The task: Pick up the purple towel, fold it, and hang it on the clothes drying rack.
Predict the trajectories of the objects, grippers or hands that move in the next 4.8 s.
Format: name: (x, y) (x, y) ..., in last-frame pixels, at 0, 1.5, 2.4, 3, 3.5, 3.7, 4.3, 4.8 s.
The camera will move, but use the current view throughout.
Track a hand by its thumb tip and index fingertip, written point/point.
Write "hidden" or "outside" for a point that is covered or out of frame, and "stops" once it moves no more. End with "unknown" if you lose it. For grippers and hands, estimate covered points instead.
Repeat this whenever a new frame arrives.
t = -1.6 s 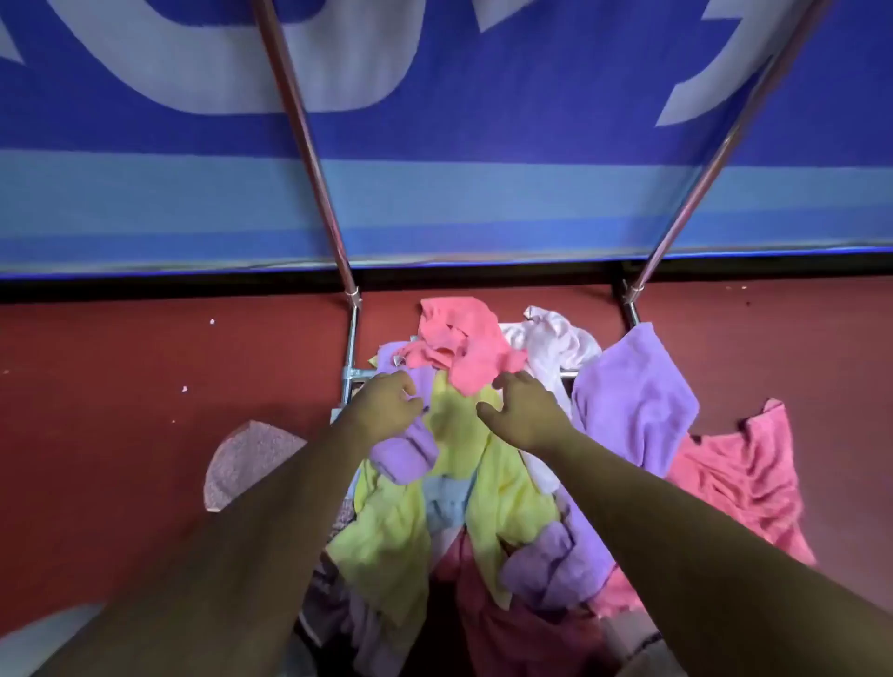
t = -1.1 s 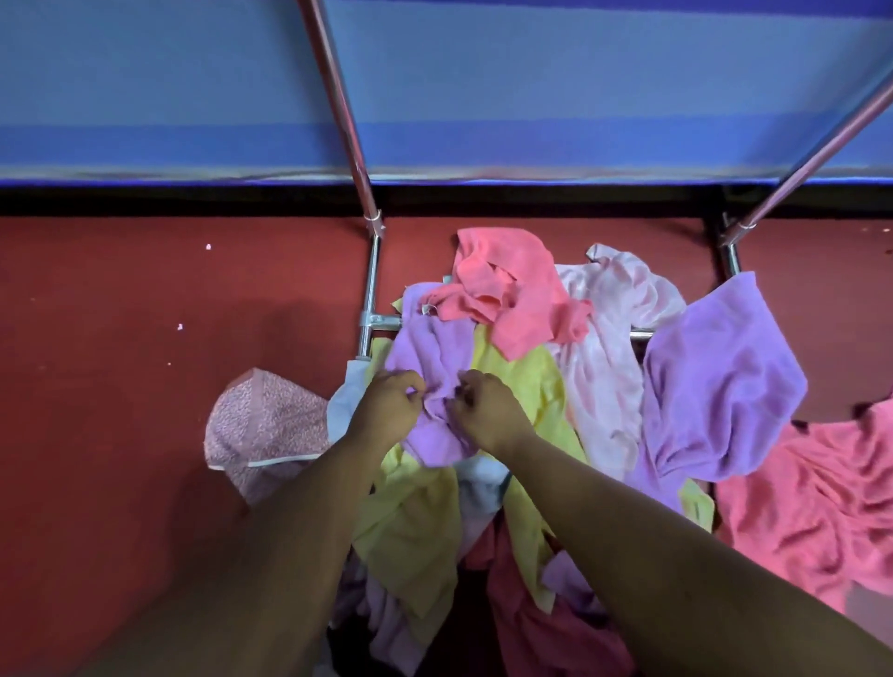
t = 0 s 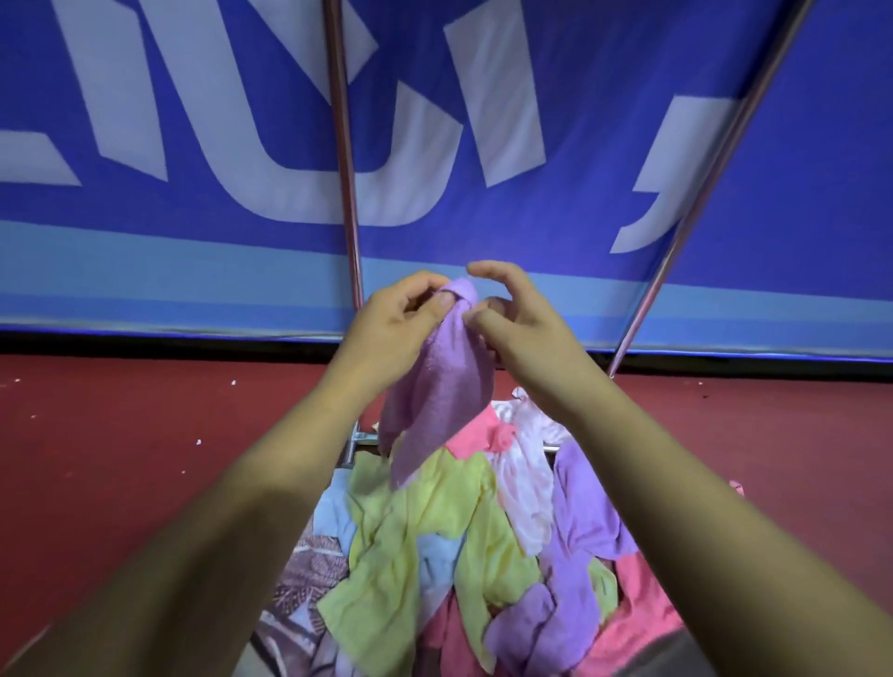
purple towel: (440, 384) (443, 478) (497, 494) (439, 423) (466, 381) (463, 392) (479, 461) (462, 450)
left hand: (449, 295)/(460, 299) (475, 385)/(456, 388) (494, 348)/(483, 362) (334, 279)/(339, 255) (353, 262)/(351, 264) (355, 288)/(346, 295) (476, 357)/(492, 353) (491, 328)/(479, 327)
right hand: (468, 312)/(460, 284) (470, 368)/(471, 380) (505, 375)/(512, 388) (579, 371)/(607, 377) (637, 260)/(632, 245) (628, 293)/(622, 301) (525, 331)/(526, 338) (508, 322)/(507, 311)

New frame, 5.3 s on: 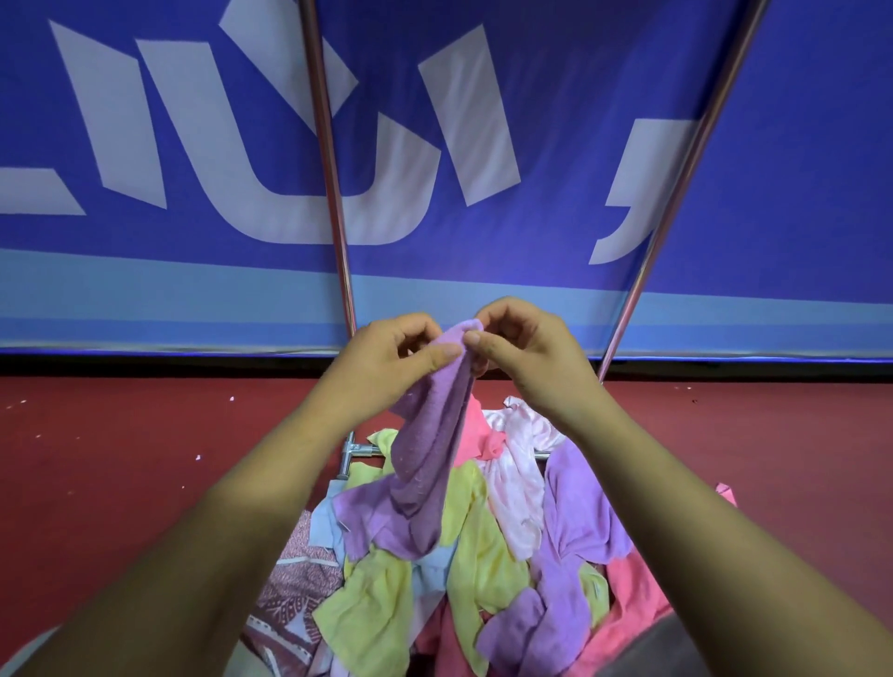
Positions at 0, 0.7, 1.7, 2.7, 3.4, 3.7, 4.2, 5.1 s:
purple towel: (427, 447) (433, 331) (490, 293) (485, 289) (478, 290) (472, 281) (495, 274) (426, 279)
left hand: (459, 350)/(435, 363) (397, 182)/(385, 188) outside outside outside outside (482, 153)/(488, 121) (469, 162)/(485, 152)
right hand: (471, 336)/(475, 339) (555, 201)/(574, 201) outside outside outside outside outside (615, 288)/(631, 283)

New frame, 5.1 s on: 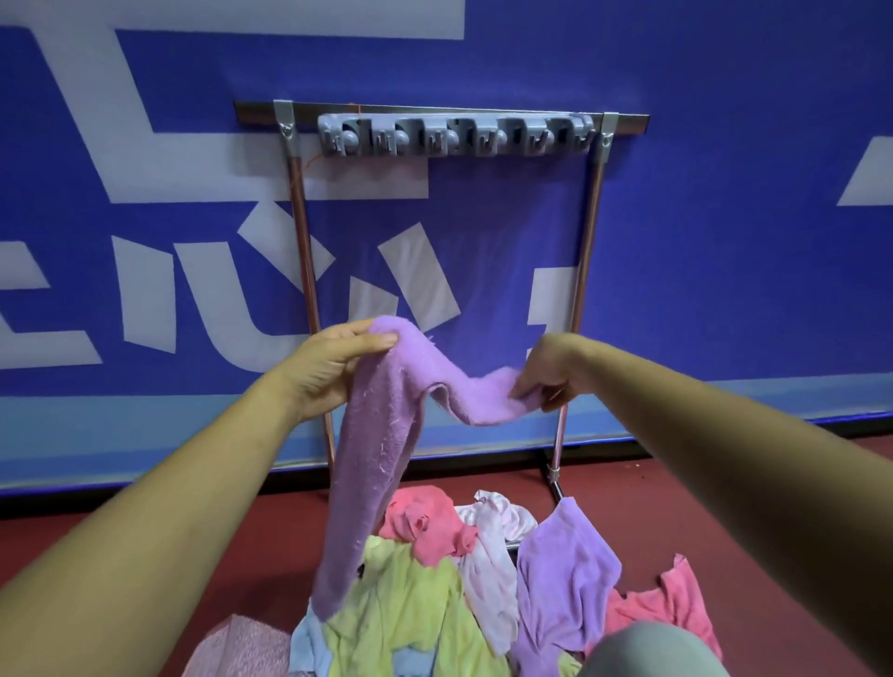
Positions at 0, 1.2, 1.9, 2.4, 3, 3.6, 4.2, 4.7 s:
purple towel: (386, 405) (397, 360) (353, 269) (309, 141) (318, 154) (314, 217) (313, 227) (346, 303)
left hand: (404, 345)/(415, 332) (394, 324)/(416, 332) (339, 264)/(349, 267) (312, 146)/(315, 145) (316, 149)/(317, 151) (328, 180)/(321, 161) (310, 174)/(320, 154) (322, 323)/(319, 317)
right hand: (516, 397)/(525, 393) (412, 352)/(398, 365) (383, 256)/(387, 270) (338, 140)/(367, 156) (354, 128)/(358, 118) (331, 177)/(343, 169) (364, 193)/(362, 193) (391, 323)/(405, 318)

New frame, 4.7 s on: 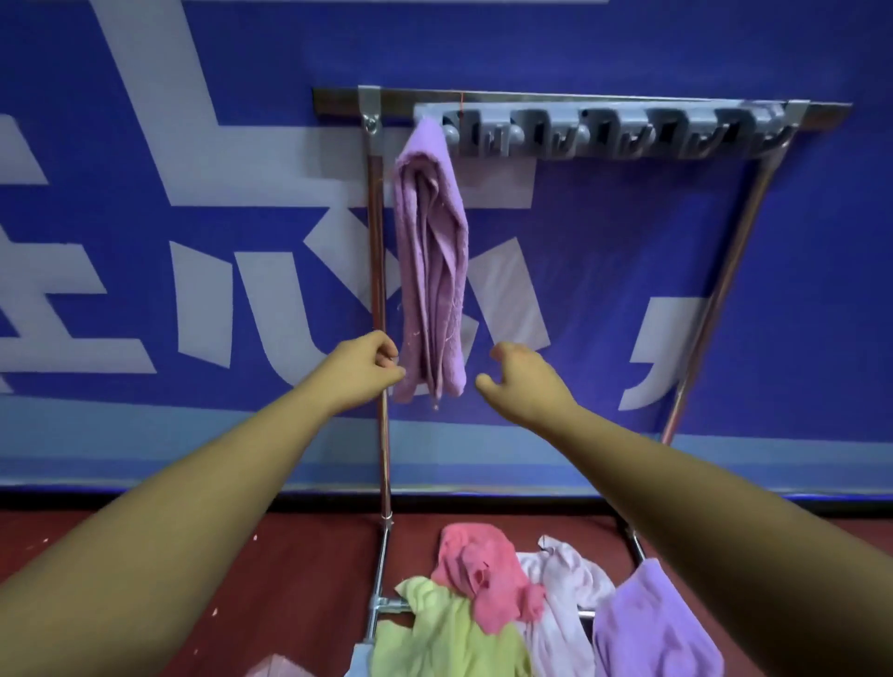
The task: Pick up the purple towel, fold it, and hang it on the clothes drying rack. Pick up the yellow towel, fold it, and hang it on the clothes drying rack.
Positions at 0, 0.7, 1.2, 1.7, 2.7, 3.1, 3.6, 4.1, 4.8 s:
yellow towel: (444, 635) (444, 635) outside (469, 676) outside outside outside outside outside
left hand: (400, 371)/(397, 363) (448, 630)/(448, 634) outside (459, 609)/(455, 616) (527, 588)/(531, 591) (467, 578)/(465, 580) (525, 591)/(507, 585) (476, 531)/(479, 519) (534, 572)/(525, 574)
right hand: (484, 376)/(499, 367) (507, 651)/(520, 636) outside (509, 612)/(508, 609) (533, 616)/(510, 595) (593, 527)/(612, 540) (533, 608)/(551, 624) (589, 553)/(584, 551) (550, 573)/(547, 578)

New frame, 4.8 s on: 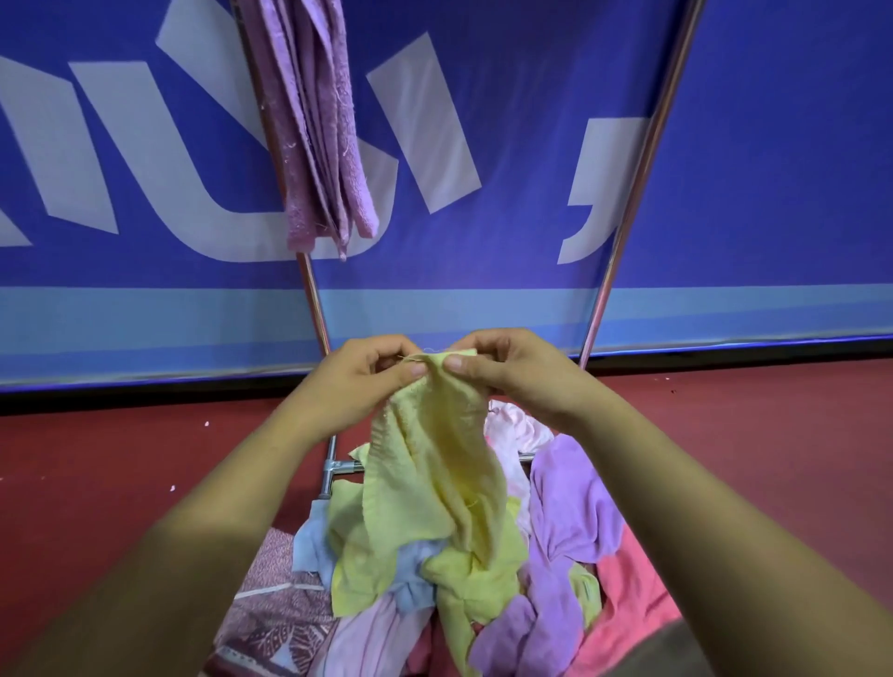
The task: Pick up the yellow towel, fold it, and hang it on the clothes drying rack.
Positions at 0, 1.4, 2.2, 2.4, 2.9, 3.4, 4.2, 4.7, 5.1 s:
yellow towel: (435, 468) (422, 470) (424, 449) (442, 433) (442, 430) (438, 322) (470, 330) (458, 351) (391, 366)
left hand: (428, 363)/(426, 373) (424, 378)/(415, 383) (402, 374)/(381, 381) (382, 396)/(360, 404) (372, 343)/(363, 344) (346, 92)/(348, 98) (357, 82)/(374, 66) (416, 69)/(442, 85) outside
right hand: (444, 362)/(447, 374) (411, 399)/(430, 394) (453, 362)/(457, 376) (483, 337)/(484, 346) (497, 327)/(504, 328) (540, 42)/(515, 45) (592, 44)/(592, 39) (542, 61)/(572, 44) (417, 4)/(424, 66)

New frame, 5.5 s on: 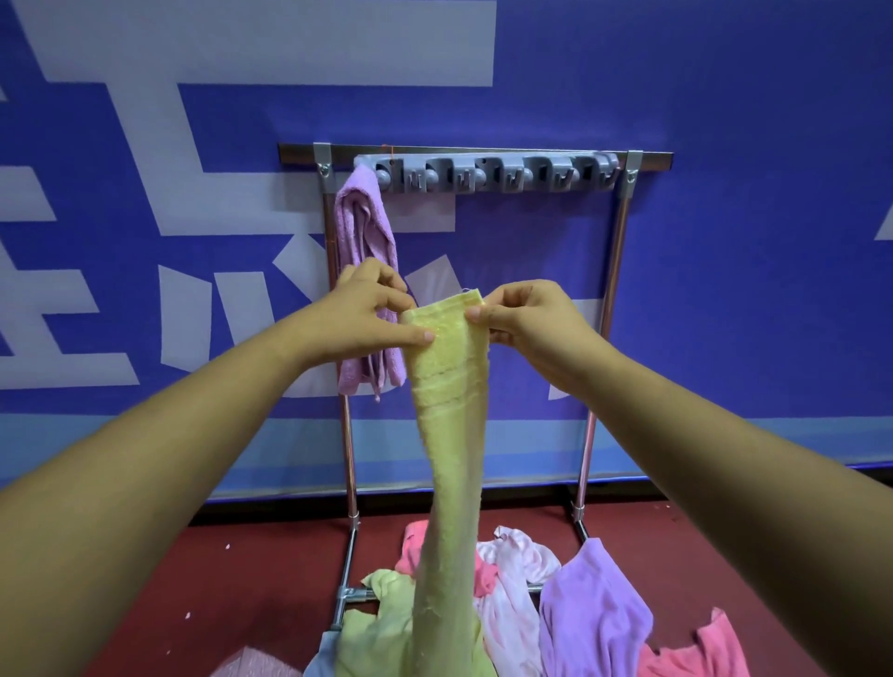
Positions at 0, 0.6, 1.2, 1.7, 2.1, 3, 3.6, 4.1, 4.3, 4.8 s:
yellow towel: (452, 475) (447, 446) (422, 458) (441, 451) (425, 432) (446, 419) (453, 442) (466, 404) (465, 361) (446, 204)
left hand: (433, 338)/(415, 339) (434, 277)/(429, 268) (442, 324)/(441, 303) (428, 443)/(429, 445) (443, 371)/(451, 372) (426, 401)/(434, 400) (438, 421)/(434, 429) (432, 381)/(450, 364) (432, 332)/(448, 321) (418, 178)/(430, 172)
right hand: (466, 314)/(474, 326) (486, 295)/(501, 277) (458, 279)/(463, 284) (537, 292)/(544, 295) (508, 439)/(516, 448) (507, 386)/(519, 399) (478, 410)/(482, 419) (490, 374)/(488, 378) (478, 345)/(480, 346) (463, 190)/(492, 195)

